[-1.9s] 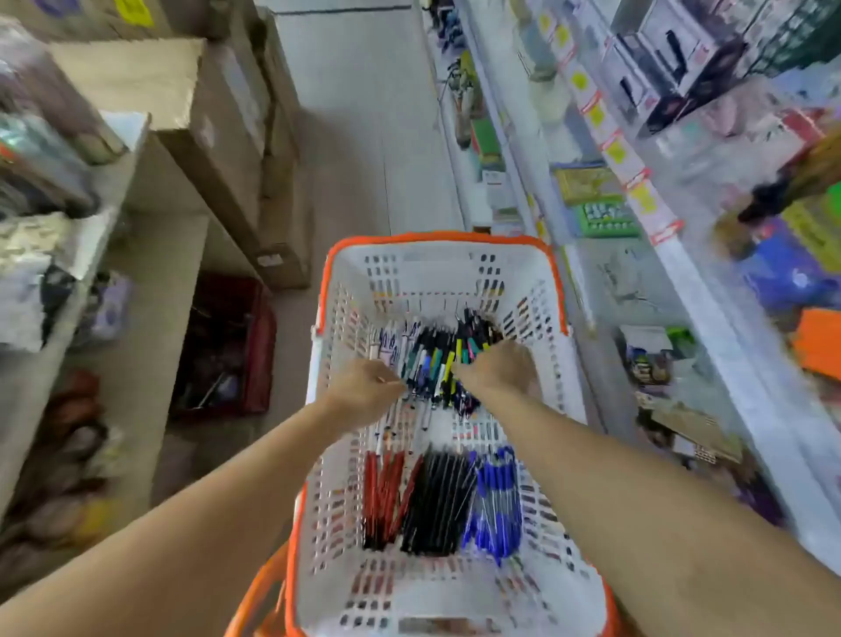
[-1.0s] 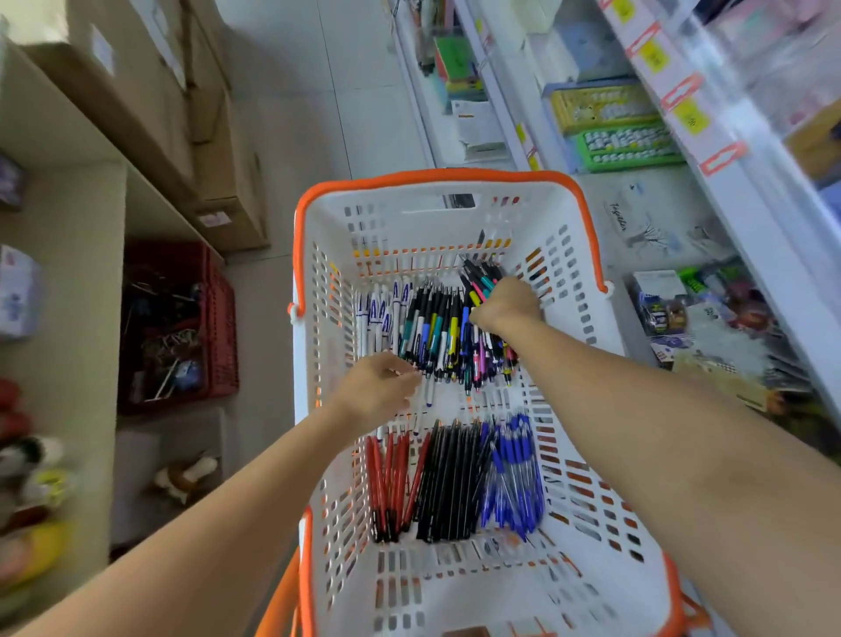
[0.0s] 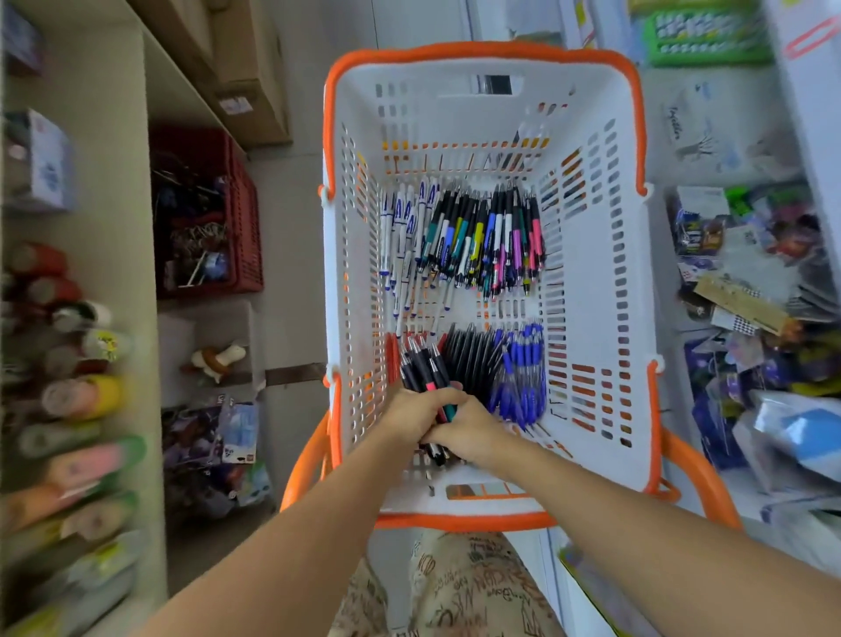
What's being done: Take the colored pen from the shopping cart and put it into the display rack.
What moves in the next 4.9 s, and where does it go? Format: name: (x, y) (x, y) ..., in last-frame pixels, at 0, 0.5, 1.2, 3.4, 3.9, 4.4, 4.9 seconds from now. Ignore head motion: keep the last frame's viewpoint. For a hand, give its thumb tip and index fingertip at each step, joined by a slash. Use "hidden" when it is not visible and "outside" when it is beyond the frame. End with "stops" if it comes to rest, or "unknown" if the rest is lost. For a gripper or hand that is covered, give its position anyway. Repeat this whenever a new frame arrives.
bunch of colored pens: (431, 391) (466, 405) (299, 466) hidden hidden hidden hidden
teal and black pen: (484, 385) (481, 434) (338, 453) hidden hidden hidden hidden
left hand: (462, 400)/(461, 395) (490, 422)/(483, 399) (351, 427)/(346, 398) unknown
right hand: (413, 441)/(421, 408) (436, 293)/(423, 295) (279, 395)/(282, 392) unknown

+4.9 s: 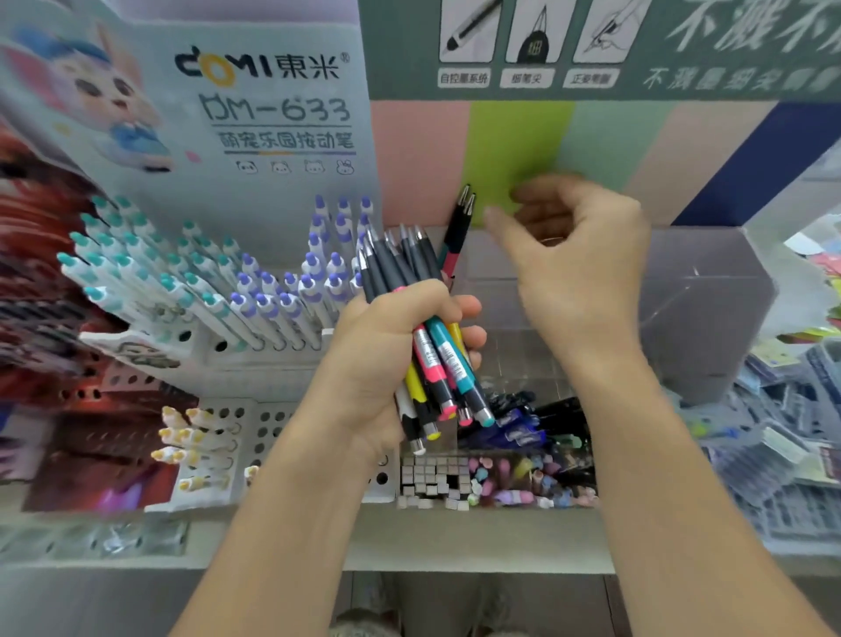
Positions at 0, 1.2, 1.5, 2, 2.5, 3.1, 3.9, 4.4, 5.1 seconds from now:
bunch of colored pens: (420, 341) (418, 377) (414, 382) (424, 386) (450, 359) (426, 382) (415, 396) (430, 396) (421, 394)
yellow and black pen: hidden (497, 205) (471, 185) (433, 244) (451, 274) (451, 274) (437, 269) (394, 245) (394, 245)
pink and black pen: hidden hidden hidden hidden hidden (490, 287) (435, 251) (425, 242) (425, 242)
teal and black pen: (451, 352) (445, 387) (442, 394) (452, 390) (485, 372) (457, 385) (443, 406) (462, 410) (493, 288)
left hand: (461, 316)/(479, 311) (464, 347)/(454, 314) (467, 358)/(453, 317) (471, 348)/(452, 325) (516, 327)/(502, 312) (485, 334)/(495, 335) (480, 350)/(453, 346) (506, 352)/(479, 356) (481, 319)/(474, 347)
right hand: (481, 207)/(499, 204) (516, 165)/(516, 157) (490, 149)/(493, 126) (451, 222)/(484, 222) (440, 304)/(464, 334) (498, 221)/(503, 246) (442, 257)/(450, 218) (445, 275)/(462, 305) (531, 211)/(531, 224)

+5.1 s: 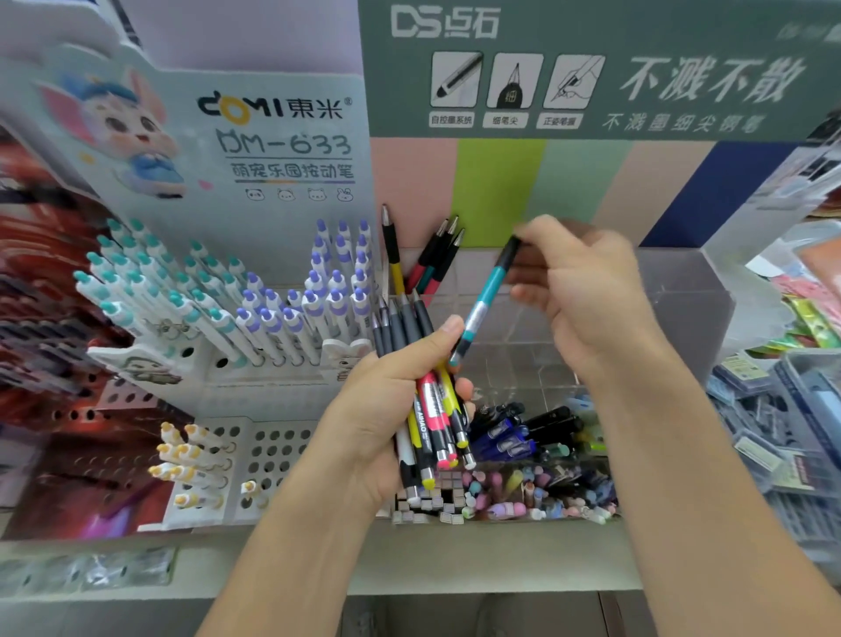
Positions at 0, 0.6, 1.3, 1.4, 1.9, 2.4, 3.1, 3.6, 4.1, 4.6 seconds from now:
bunch of colored pens: (420, 397) (412, 400) (431, 391) (430, 389) (403, 393) (408, 393) (431, 385) (421, 392) (411, 405) (412, 398)
teal and black pen: (484, 302) (437, 279) (444, 261) (444, 261) hidden hidden hidden hidden hidden hidden
yellow and black pen: (448, 394) (438, 403) (462, 382) (472, 367) (462, 225) (427, 265) (420, 273) (420, 273) (420, 273) hidden
pink and black pen: hidden hidden hidden hidden hidden hidden hidden (448, 358) (470, 222) (412, 258)
left hand: (474, 326)/(468, 354) (462, 354)/(454, 369) (487, 344)/(491, 353) (492, 326)/(498, 351) (463, 335)/(440, 354) (461, 337)/(443, 355) (498, 344)/(480, 344) (474, 326)/(480, 348) (461, 347)/(445, 359) (458, 335)/(443, 358)
right hand: (515, 233)/(516, 245) (440, 244)/(444, 236) (444, 319)/(448, 332) (459, 299)/(469, 312) (483, 210)/(486, 203) (418, 263)/(430, 246) (420, 308)/(445, 339) (438, 294)/(455, 311) (487, 186)/(483, 186) (421, 244)/(419, 260)

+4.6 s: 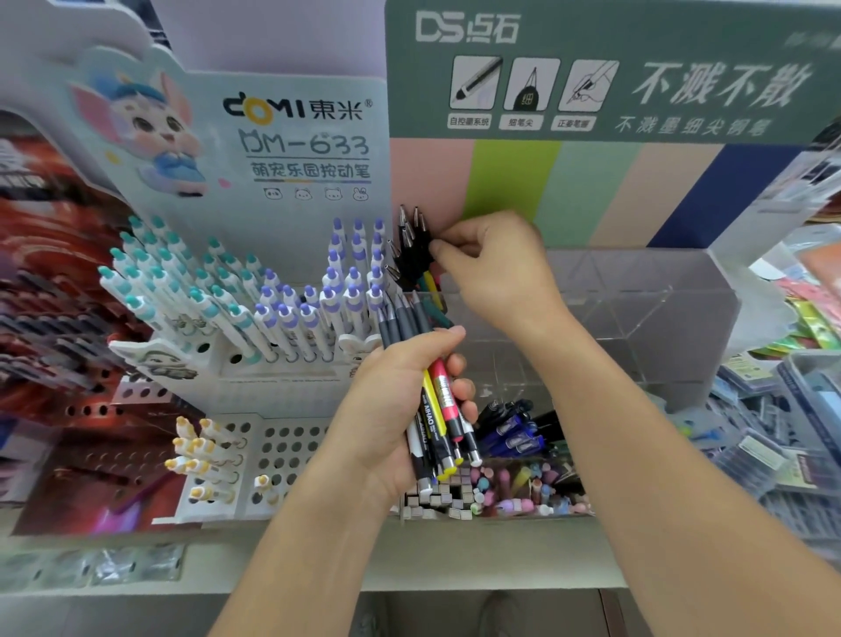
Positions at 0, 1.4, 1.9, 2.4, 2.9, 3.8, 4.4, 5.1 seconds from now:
bunch of colored pens: (426, 391) (407, 388) (411, 394) (424, 386) (435, 379) (414, 382) (443, 386) (447, 386)
pink and black pen: (443, 387) (481, 216) (429, 261) (429, 261) (429, 261) hidden hidden hidden
white and black pen: hidden (433, 400) (439, 398) (448, 390) (489, 305) (438, 265) hidden hidden
yellow and black pen: hidden hidden hidden hidden (458, 367) (435, 375) (478, 357) (494, 356)
left hand: (471, 330)/(457, 352) (465, 329)/(453, 348) (449, 361)/(451, 334) (459, 355)/(466, 328) (470, 309)/(507, 346) (457, 323)/(445, 338) (497, 343)/(504, 351) (509, 349)/(518, 342)
right hand: (432, 242)/(429, 259) (502, 185)/(503, 169) (426, 261)/(439, 262) (450, 241)/(458, 271) (494, 244)/(500, 253) (441, 238)/(441, 235) (475, 296)/(472, 308) (490, 276)/(494, 290)

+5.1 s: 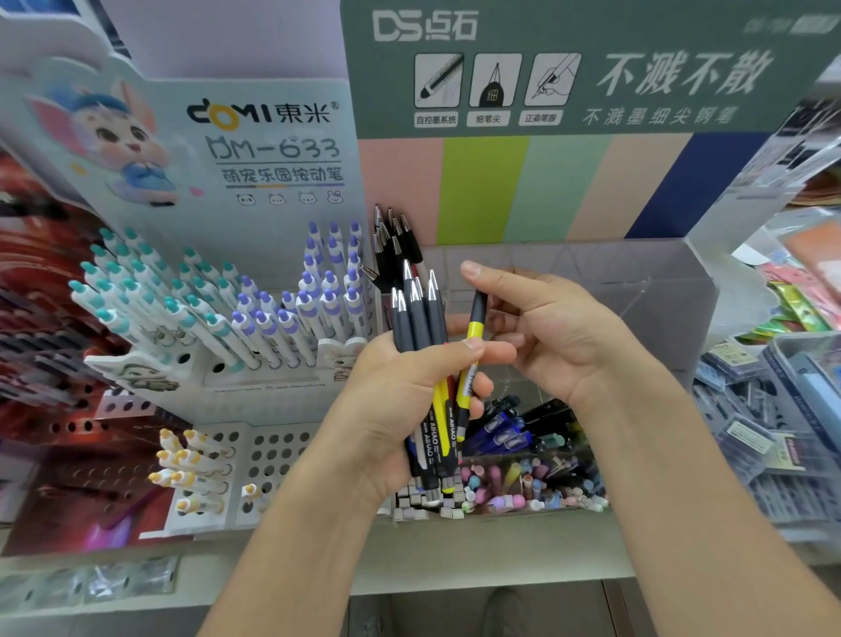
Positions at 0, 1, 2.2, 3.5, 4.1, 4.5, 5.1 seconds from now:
bunch of colored pens: (424, 386) (419, 379) (402, 382) (400, 373) (399, 372) (401, 381) (395, 384)
yellow and black pen: (470, 355) (466, 346) (421, 258) (421, 258) hidden hidden hidden
yellow and black pen: hidden hidden (421, 397) (432, 253) (420, 252) (420, 252) hidden
yellow and black pen: hidden hidden hidden (412, 366) (422, 367) (483, 288) (420, 270)
left hand: (485, 347)/(494, 339) (479, 335)/(483, 321) (455, 332)/(433, 344) (402, 308)/(415, 323) (423, 300)/(428, 310) (421, 309)/(432, 325) (411, 319)/(414, 328)
right hand: (463, 274)/(470, 288) (468, 264)/(454, 287) (442, 244)/(449, 269) (436, 237)/(438, 207) (412, 257)/(423, 290) (514, 204)/(512, 213) (414, 237)/(414, 229)

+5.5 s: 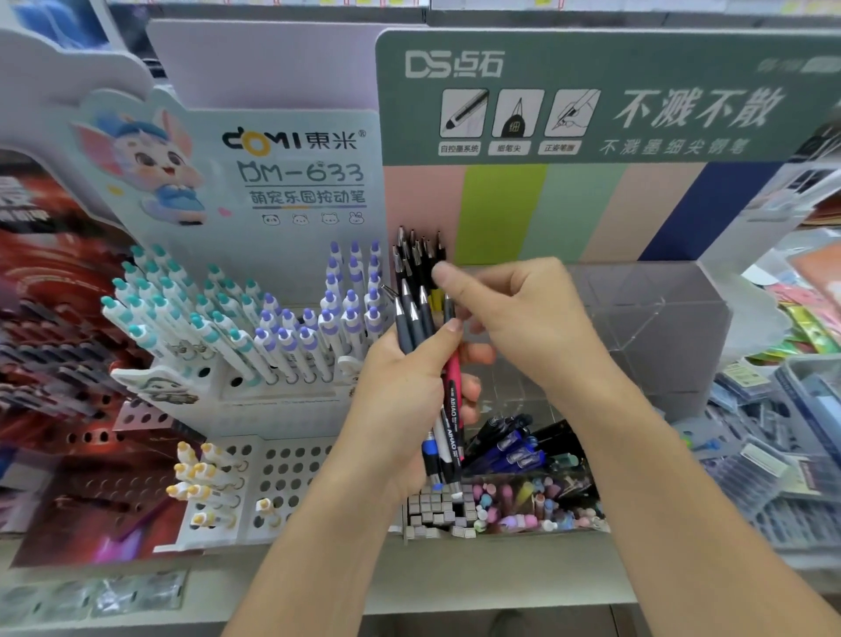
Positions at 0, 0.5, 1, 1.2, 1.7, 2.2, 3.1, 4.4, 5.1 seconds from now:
bunch of colored pens: (430, 394) (425, 392) (409, 408) (403, 405) (428, 399) (394, 392) (427, 374) (407, 373) (387, 391)
pink and black pen: (453, 381) (516, 273) (442, 288) (440, 286) (452, 281) (452, 281) hidden hidden hidden
purple and black pen: hidden hidden (416, 371) (417, 373) (450, 375) (477, 258) hidden hidden hidden
white and black pen: hidden (440, 426) (421, 428) (419, 420) (443, 415) (444, 399) (447, 371) (449, 276) (449, 289)
teal and black pen: hidden hidden hidden hidden hidden hidden (433, 318) (410, 320) (485, 257)
left hand: (459, 317)/(464, 320) (450, 320)/(462, 343) (422, 332)/(421, 344) (417, 327)/(430, 341) (447, 317)/(469, 339) (398, 318)/(425, 329) (456, 303)/(472, 319) (422, 311)/(451, 324) (372, 338)/(404, 359)
right hand: (444, 271)/(452, 309) (544, 221)/(536, 221) (440, 263)/(437, 260) (439, 258)/(440, 257) (442, 308)/(438, 342) (505, 214)/(488, 227) (457, 283)/(451, 304) (450, 246)/(457, 262) (513, 228)/(516, 212)

